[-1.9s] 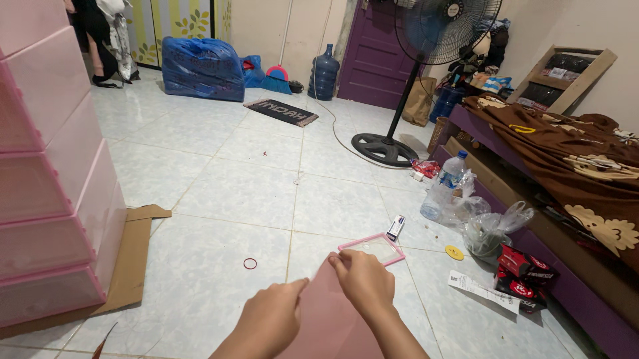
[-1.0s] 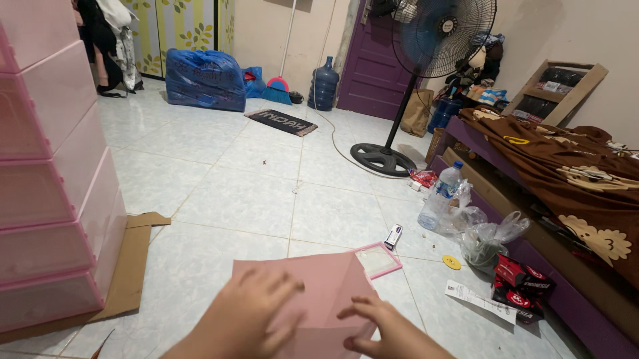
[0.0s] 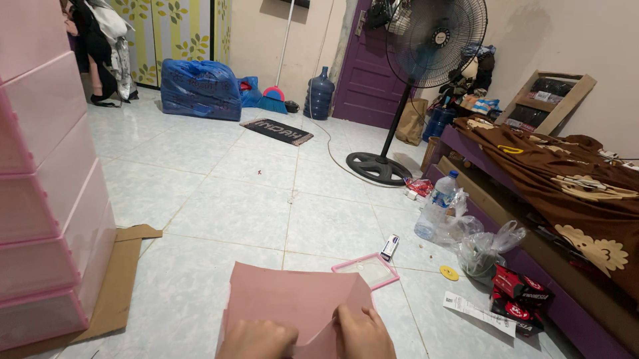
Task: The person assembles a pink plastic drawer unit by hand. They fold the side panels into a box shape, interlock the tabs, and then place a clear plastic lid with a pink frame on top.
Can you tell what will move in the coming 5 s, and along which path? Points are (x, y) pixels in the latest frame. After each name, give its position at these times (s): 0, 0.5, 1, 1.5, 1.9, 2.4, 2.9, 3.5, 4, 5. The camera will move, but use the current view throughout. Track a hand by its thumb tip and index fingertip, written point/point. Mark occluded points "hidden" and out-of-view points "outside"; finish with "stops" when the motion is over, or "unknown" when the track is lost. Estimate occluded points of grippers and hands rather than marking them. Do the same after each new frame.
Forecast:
pink translucent plastic box body: (298, 321) (296, 322) (293, 334) (294, 332) (291, 337) (290, 337) (290, 337) (291, 340) stops
left hand: (283, 352)/(283, 347) (271, 350)/(275, 332) (284, 335)/(283, 318) (286, 331)/(284, 315) outside/(281, 330) (283, 352)/(281, 329) (285, 335)/(281, 320) (283, 337)/(278, 329) (272, 334)/(279, 324) (281, 337)/(286, 323)
right hand: (339, 329)/(339, 317) (344, 349)/(338, 322) (337, 349)/(332, 324) (338, 358)/(335, 323) (328, 340)/(334, 317) (336, 347)/(337, 319) (334, 346)/(338, 318) (330, 348)/(335, 326) (335, 341)/(338, 319) (334, 334)/(335, 315)

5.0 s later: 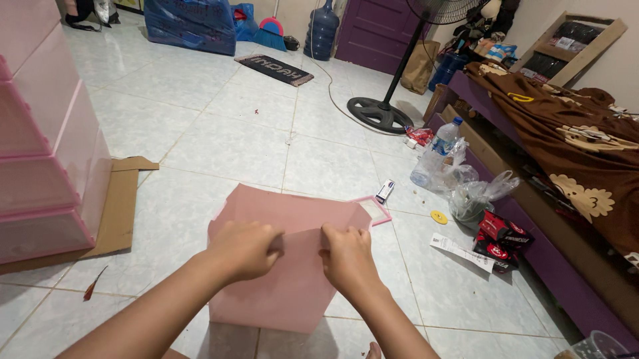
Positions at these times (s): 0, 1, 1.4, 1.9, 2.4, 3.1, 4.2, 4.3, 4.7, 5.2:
pink translucent plastic box body: (285, 259) (312, 119) (306, 174) (286, 160) (281, 134) (213, 82) (213, 82) (213, 82) (213, 82) (275, 149)
clear lid with pink frame: (366, 212) (366, 212) (366, 212) (366, 212) (366, 212) (366, 212) (334, 31) (338, 26) (336, 92) (341, 59)
left hand: (274, 253)/(279, 242) (294, 169)/(293, 138) (269, 174)/(276, 150) (261, 177)/(269, 163) (291, 159)/(300, 122) (318, 97)/(313, 78) (310, 35)/(307, 34) (298, 39)/(295, 39) (252, 103)/(245, 91) (254, 163)/(246, 171)
right hand: (324, 253)/(325, 238) (409, 120)/(417, 108) (366, 140)/(344, 131) (335, 166)/(324, 159) (325, 119)/(328, 91) (338, 130)/(340, 114) (302, 123)/(320, 112) (310, 113)/(324, 117) (314, 129)/(332, 148) (337, 122)/(338, 126)

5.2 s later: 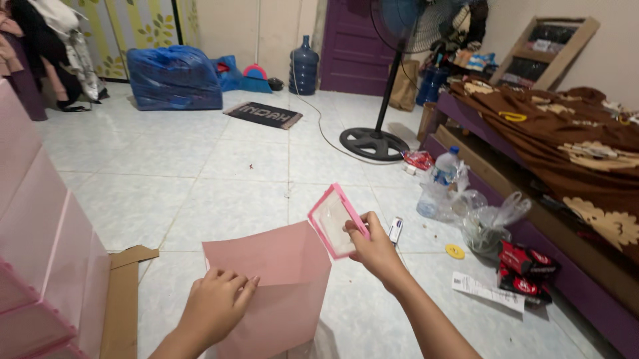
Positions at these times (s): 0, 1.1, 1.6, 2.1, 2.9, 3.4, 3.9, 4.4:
pink translucent plastic box body: (270, 291) (292, 295) stops
clear lid with pink frame: (337, 221) (313, 250) (307, 249) (312, 254) (312, 255) (305, 240) (302, 248) (296, 259)
left hand: (252, 286)/(246, 290) (265, 259)/(259, 279) (232, 235)/(258, 254) (237, 240)/(247, 237) (261, 264)/(245, 237) (243, 264)/(227, 231) (246, 256)/(231, 242) (262, 285)/(254, 261)
right hand: (350, 227)/(352, 226) (338, 240)/(366, 217) (358, 249)/(351, 258) (365, 235)/(348, 251) (355, 242)/(365, 225) (351, 246)/(344, 242) (352, 223)/(350, 222) (334, 255)/(343, 227)

